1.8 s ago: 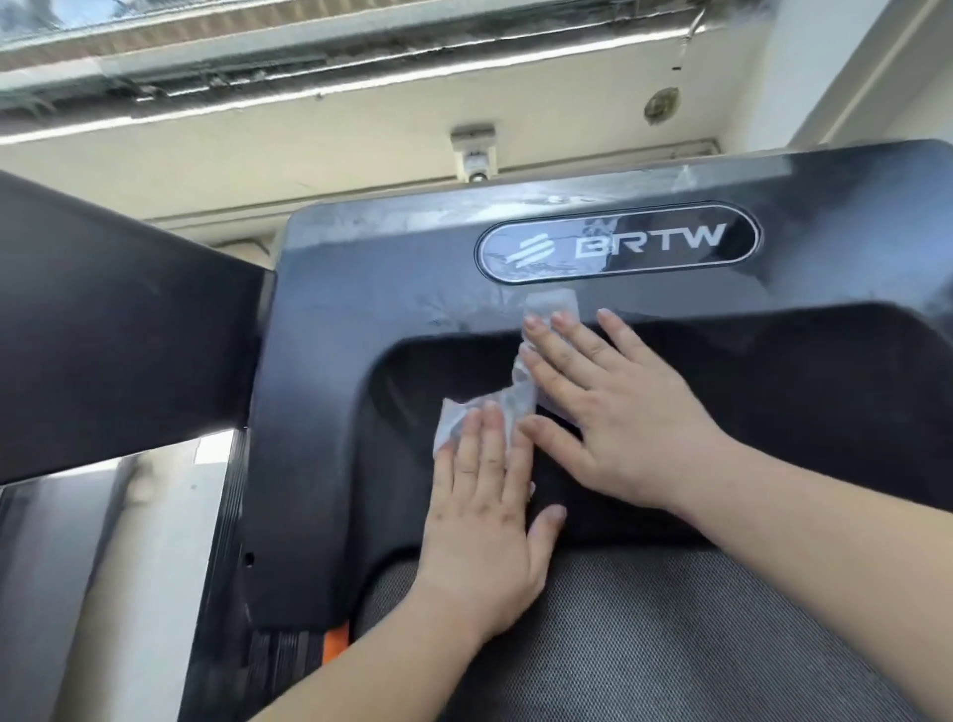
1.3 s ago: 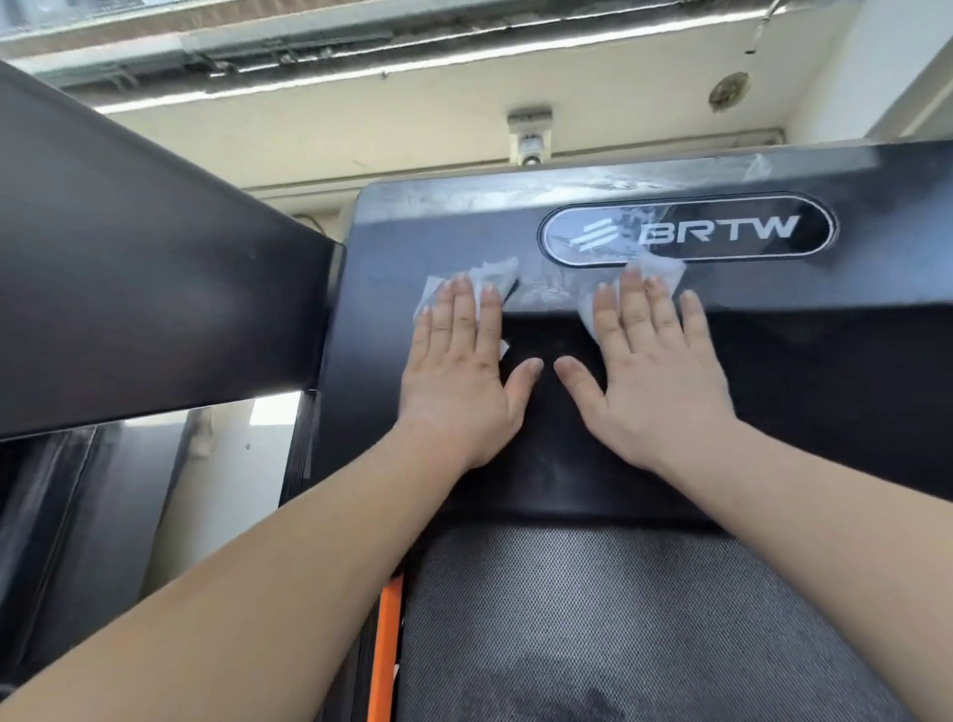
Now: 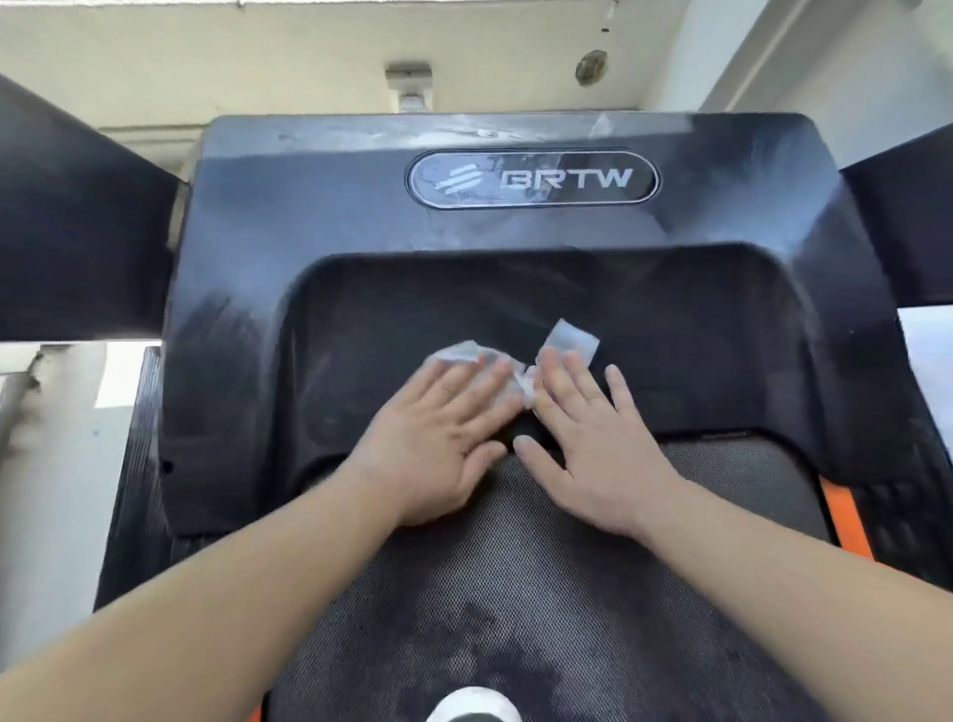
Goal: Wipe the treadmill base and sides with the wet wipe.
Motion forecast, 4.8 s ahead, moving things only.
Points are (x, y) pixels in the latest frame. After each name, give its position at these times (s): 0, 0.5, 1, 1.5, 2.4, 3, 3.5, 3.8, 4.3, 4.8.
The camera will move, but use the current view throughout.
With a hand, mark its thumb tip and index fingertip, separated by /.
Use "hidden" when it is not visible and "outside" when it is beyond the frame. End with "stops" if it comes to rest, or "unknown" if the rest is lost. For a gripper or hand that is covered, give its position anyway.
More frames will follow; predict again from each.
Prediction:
white wet wipe: (476, 363) (491, 395) (375, 355) (571, 287) (505, 267) (439, 382) (519, 212) (679, 215) (717, 271) (721, 349)
white wet wipe: (563, 353) (718, 391) (619, 365) (653, 236) (637, 297) (667, 389) (640, 318) (724, 306) (764, 379) (875, 393)
left hand: (479, 422)/(481, 356) (533, 482)/(510, 403) (435, 412)/(397, 349) (611, 381)/(606, 309) (530, 337)/(524, 267) (445, 454)/(441, 387) (565, 276)/(543, 210) (679, 281)/(711, 227) (678, 323)/(714, 292) (711, 418)/(727, 355)
right hand: (536, 439)/(535, 376) (645, 411)/(694, 371) (610, 397)/(610, 343) (616, 280)/(619, 229) (570, 348)/(588, 296) (662, 427)/(662, 374) (600, 364)/(610, 304) (700, 344)/(715, 285) (757, 429)/(767, 372) (845, 424)/(882, 366)

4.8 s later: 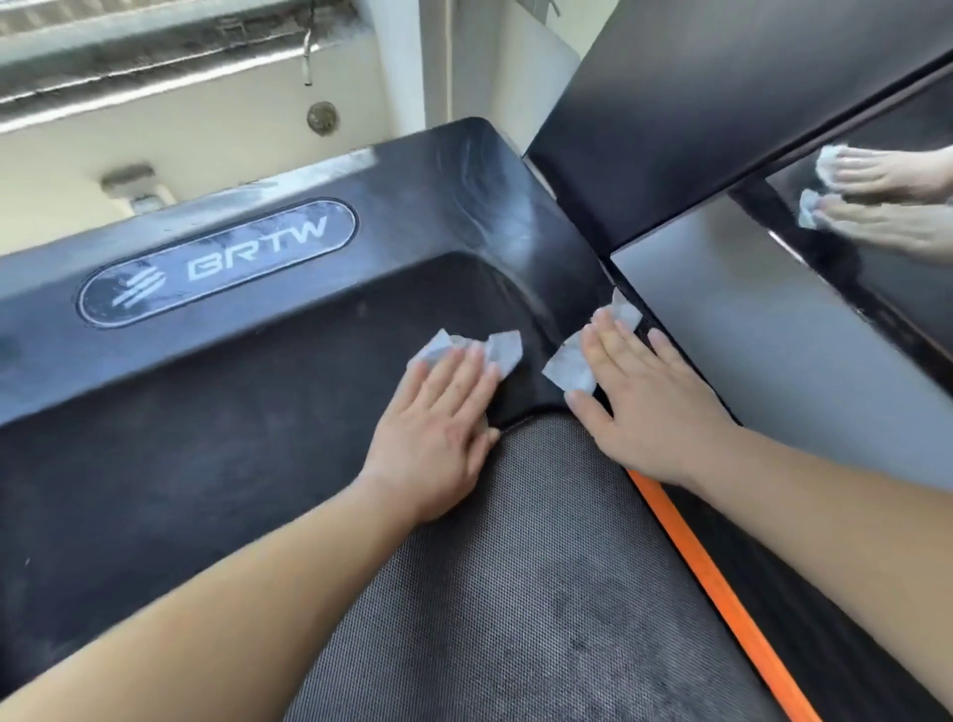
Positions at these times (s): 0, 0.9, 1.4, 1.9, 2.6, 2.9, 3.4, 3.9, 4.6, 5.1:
white wet wipe: (469, 353) (557, 403) (543, 402) (655, 339) (776, 108) outside (935, 202) (947, 211) (900, 203) (843, 183)
white wet wipe: (590, 347) (649, 435) (635, 435) (691, 363) hidden hidden hidden hidden hidden hidden
left hand: (485, 420)/(479, 355) (524, 420)/(555, 395) (539, 394)/(549, 376) (638, 336)/(664, 302) (730, 78)/(779, 177) (918, 79)/outside (783, 189)/(814, 184) (936, 169)/outside (828, 85)/(774, 135) (770, 168)/(793, 156)
right hand: (573, 385)/(591, 318) (643, 454)/(640, 453) (621, 431)/(619, 431) (724, 301)/(618, 330) (793, 165)/(811, 178) (952, 112)/outside outside (925, 213)/(859, 178) (921, 179)/(900, 185) outside

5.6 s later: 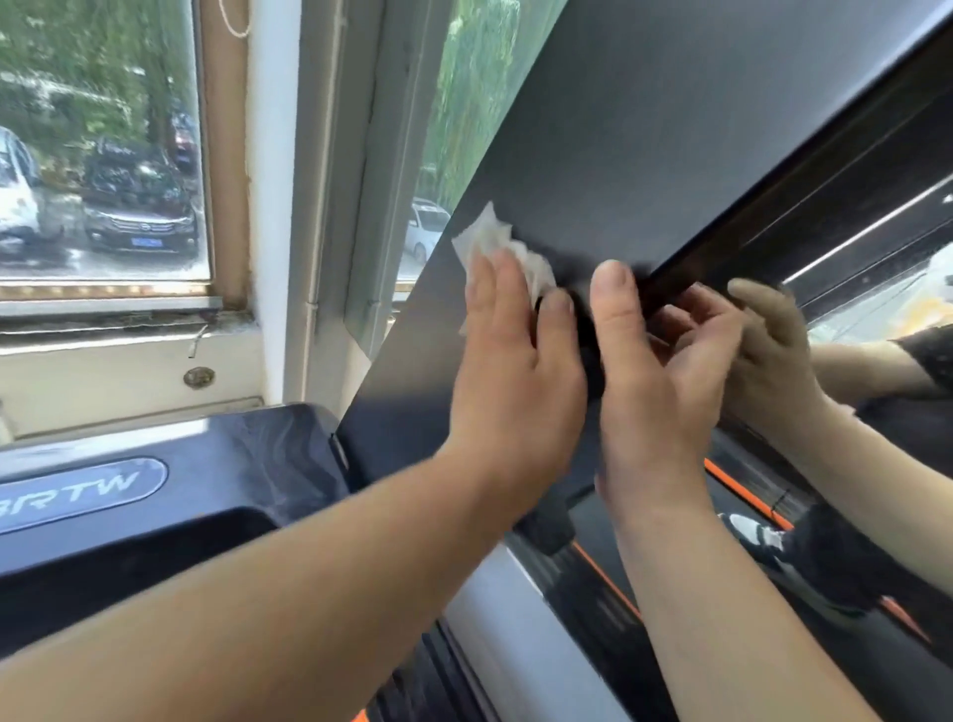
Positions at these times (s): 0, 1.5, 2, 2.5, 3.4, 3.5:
white wet wipe: (500, 260) (657, 7) (650, 3) (578, 94) (489, 270) (480, 287)
left hand: (548, 305)/(515, 270) (731, 67)/outside (663, 104)/(621, 13) (604, 175)/(574, 84) unknown
right hand: (652, 279)/(674, 282) (882, 120)/outside (878, 147)/(880, 71) (710, 325)/(675, 296) (570, 374)/(523, 372) (555, 383)/(505, 383)

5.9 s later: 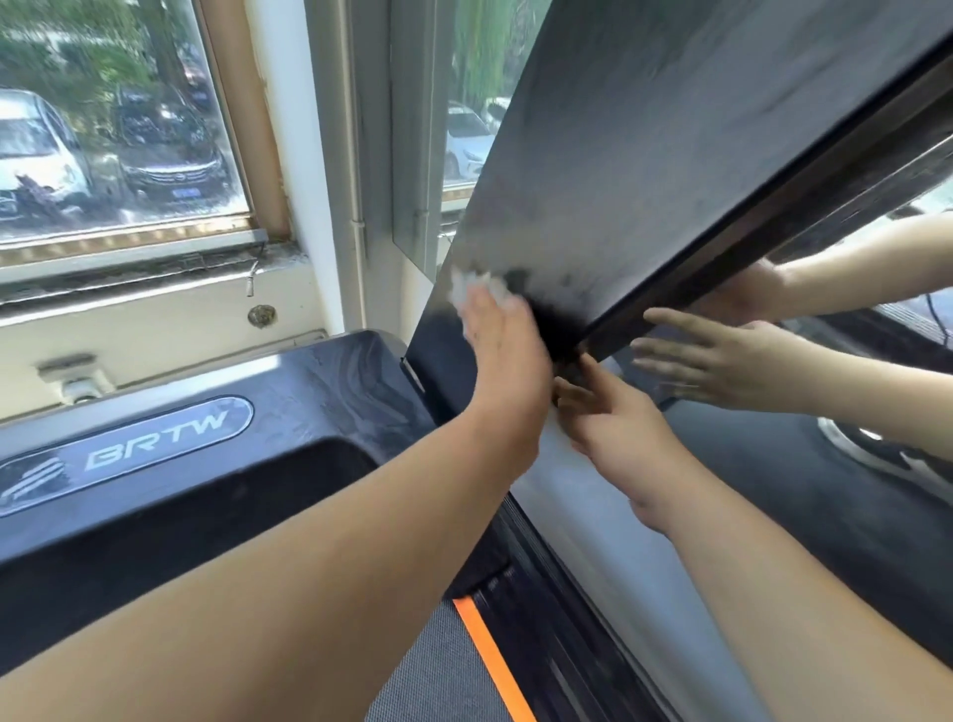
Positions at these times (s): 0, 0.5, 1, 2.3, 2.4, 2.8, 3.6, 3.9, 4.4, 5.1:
white wet wipe: (481, 293) (579, 199) (583, 2) outside outside (500, 191) (432, 273) (409, 332) (495, 402) (571, 465)
left hand: (507, 300)/(481, 289) (603, 251)/(547, 214) (634, 24)/outside outside outside (501, 159)/(514, 190) (432, 270)/(451, 286) (417, 324)/(437, 350) (482, 384)/(495, 388) (606, 438)/(600, 433)
right hand: (554, 417)/(539, 347) (660, 349)/(626, 354) (670, 244)/(701, 159) outside outside (599, 227)/(636, 236) (509, 343)/(543, 339) (509, 342)/(543, 336) (519, 350)/(525, 361) (610, 418)/(562, 428)

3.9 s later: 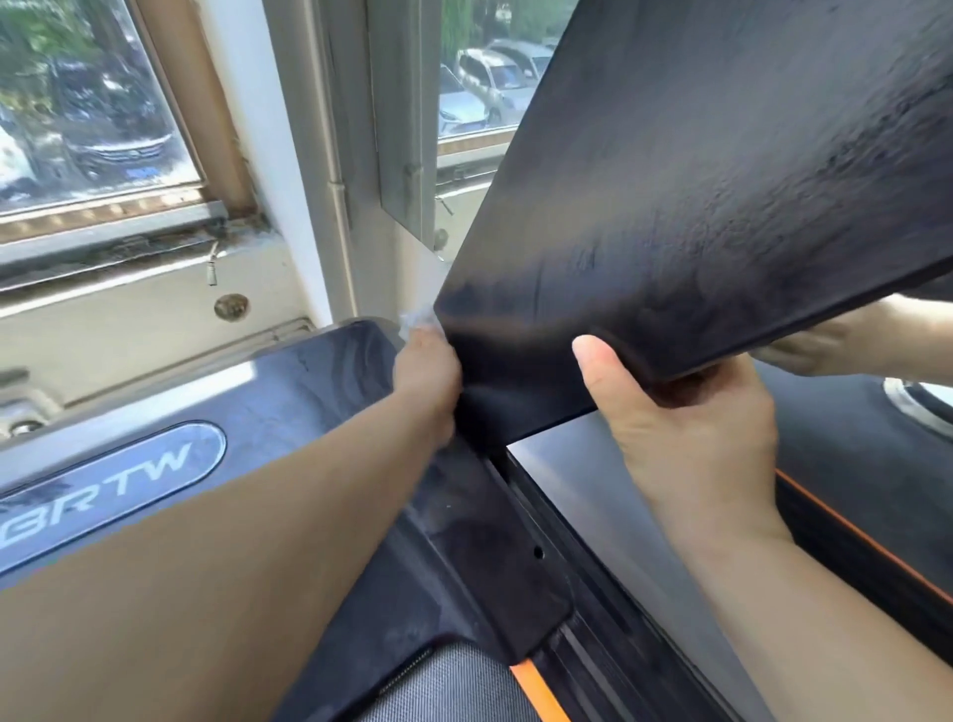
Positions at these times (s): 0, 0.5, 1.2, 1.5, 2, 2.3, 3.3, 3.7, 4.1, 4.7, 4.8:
white wet wipe: (420, 323) (569, 430) (727, 543) (846, 435) outside hidden (702, 348) (504, 454) (636, 383) (571, 436) (617, 428)
left hand: (430, 313)/(455, 343) (553, 407)/(564, 407) (795, 505)/(752, 479) (696, 429)/(694, 448) (828, 215)/(818, 208) (826, 181)/(859, 143) (449, 441)/(481, 433) (450, 447)/(468, 434) (493, 425)/(509, 416) (467, 411)/(488, 401) (479, 402)/(496, 394)
right hand: (590, 342)/(632, 328) (633, 363)/(627, 373) (811, 477)/(698, 478) (913, 395)/(871, 366) unknown

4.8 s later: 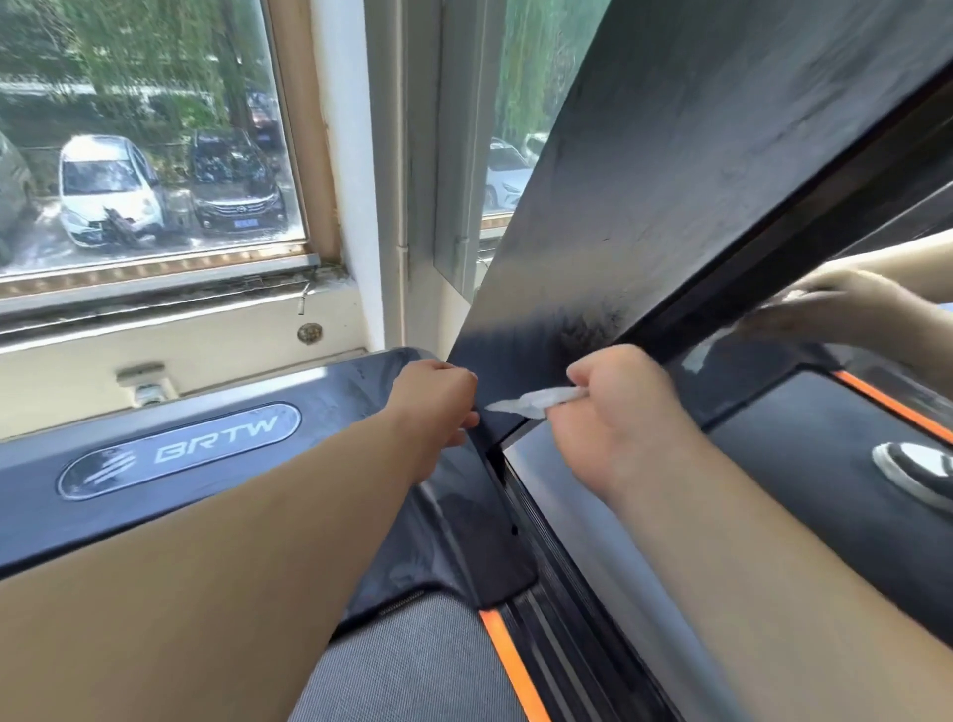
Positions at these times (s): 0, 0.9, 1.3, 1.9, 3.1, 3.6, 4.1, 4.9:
white wet wipe: (539, 400) (226, 570) outside outside hidden hidden hidden hidden
left hand: (468, 388)/(480, 385) (250, 533)/(276, 516) outside outside unknown
right hand: (566, 375)/(562, 363) (279, 562)/(258, 545) outside outside unknown

